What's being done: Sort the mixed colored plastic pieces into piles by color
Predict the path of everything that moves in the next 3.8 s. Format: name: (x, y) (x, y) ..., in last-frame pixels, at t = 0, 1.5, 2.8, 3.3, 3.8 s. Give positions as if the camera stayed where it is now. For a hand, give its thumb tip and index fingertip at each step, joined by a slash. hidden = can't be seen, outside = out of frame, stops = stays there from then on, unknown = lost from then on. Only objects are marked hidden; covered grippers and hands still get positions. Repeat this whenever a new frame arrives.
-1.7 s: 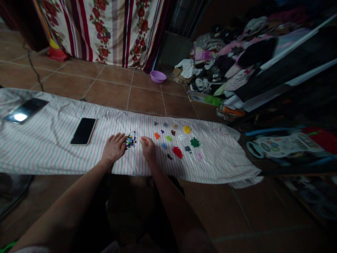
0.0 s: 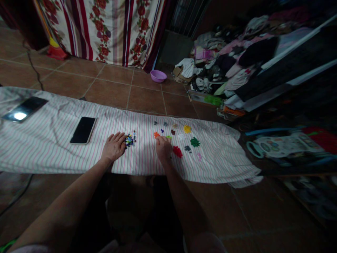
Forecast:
left hand: (124, 143)/(127, 137) (124, 143)/(126, 137) (121, 145)/(119, 138) (120, 147)/(118, 140) (119, 148)/(119, 141)
right hand: (159, 141)/(155, 140) (150, 147)/(145, 146) (138, 138)/(134, 134) (140, 140)/(137, 138) (145, 153)/(143, 150)

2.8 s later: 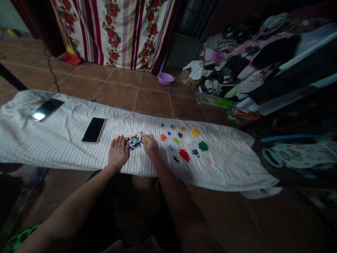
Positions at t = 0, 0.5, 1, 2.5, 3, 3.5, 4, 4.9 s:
right hand: (144, 139)/(141, 136) (146, 141)/(144, 140) (151, 155)/(150, 152) (150, 147)/(147, 144) (154, 144)/(152, 141) (150, 145)/(147, 144) stops

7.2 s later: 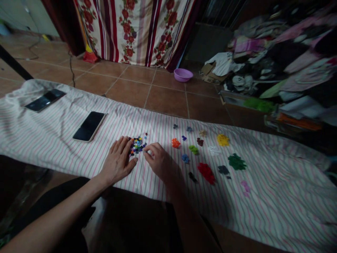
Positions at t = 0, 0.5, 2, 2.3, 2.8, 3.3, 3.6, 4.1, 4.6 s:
small gray plastic piece: (144, 149) (156, 145) (192, 131) (191, 131) hidden hidden hidden hidden hidden
left hand: (135, 158)/(132, 141) (138, 157)/(135, 138) (134, 153)/(141, 144) (134, 153)/(141, 145) (131, 154)/(141, 149) (130, 154)/(140, 149) (131, 150)/(136, 140) stops
right hand: (147, 152)/(144, 152) (158, 145)/(156, 145) (195, 135)/(191, 133) (196, 134)/(191, 132) (164, 139)/(159, 137) (148, 144)/(144, 142) (146, 144)/(142, 142) (146, 144)/(144, 143) (148, 144)/(146, 143)

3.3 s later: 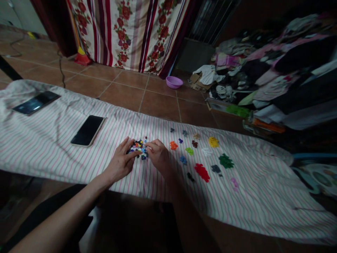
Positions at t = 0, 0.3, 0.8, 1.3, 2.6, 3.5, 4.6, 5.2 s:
small gray plastic piece: hidden hidden (143, 146) (146, 146) (189, 134) (185, 131) hidden hidden
left hand: (131, 157)/(140, 153) (132, 154)/(137, 143) (132, 153)/(135, 143) (133, 152)/(135, 143) (134, 153)/(137, 143) (132, 153)/(135, 144) (131, 152)/(134, 141) (131, 152)/(134, 139)
right hand: (148, 147)/(144, 146) (146, 147)/(142, 145) (146, 148)/(144, 147) (148, 148)/(147, 146) (193, 136)/(190, 134) (188, 133)/(185, 131) (140, 148)/(139, 149) (141, 146)/(140, 148)

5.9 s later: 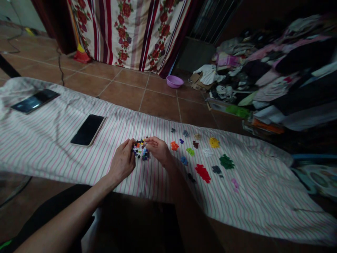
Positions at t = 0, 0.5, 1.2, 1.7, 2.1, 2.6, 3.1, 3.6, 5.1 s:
small gray plastic piece: (145, 143) (162, 135) (193, 134) (188, 133) (189, 134) hidden hidden hidden hidden
left hand: (132, 152)/(135, 140) (132, 153)/(135, 140) (133, 152)/(136, 141) (133, 152)/(136, 142) (133, 152)/(135, 141) (132, 153)/(135, 141) (129, 153)/(133, 143) (127, 152)/(130, 149) (128, 150)/(132, 149)
right hand: (145, 145)/(144, 142) (162, 137)/(161, 134) (194, 135)/(192, 135) (191, 135)/(187, 132) (193, 134)/(190, 131) (163, 140)/(159, 138) (150, 151)/(147, 149) (150, 152)/(145, 152) (152, 151)/(149, 149)

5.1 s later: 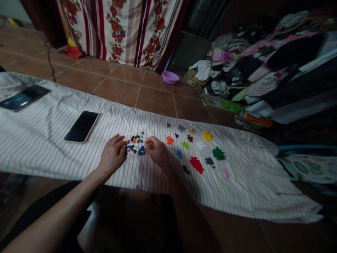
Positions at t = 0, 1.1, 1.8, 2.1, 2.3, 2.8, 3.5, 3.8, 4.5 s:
small light blue plastic piece: (145, 143) (180, 150) hidden hidden hidden hidden hidden hidden hidden
small blue plastic piece: hidden hidden hidden hidden hidden (142, 145) (149, 147) (151, 147) (179, 146)
right hand: (148, 146)/(145, 144) (183, 152)/(179, 151) (175, 145)/(172, 146) (145, 149)/(144, 148) (139, 150)/(137, 150) (142, 147)/(140, 148) (150, 149)/(147, 147) (152, 149)/(148, 147) (180, 147)/(178, 146)

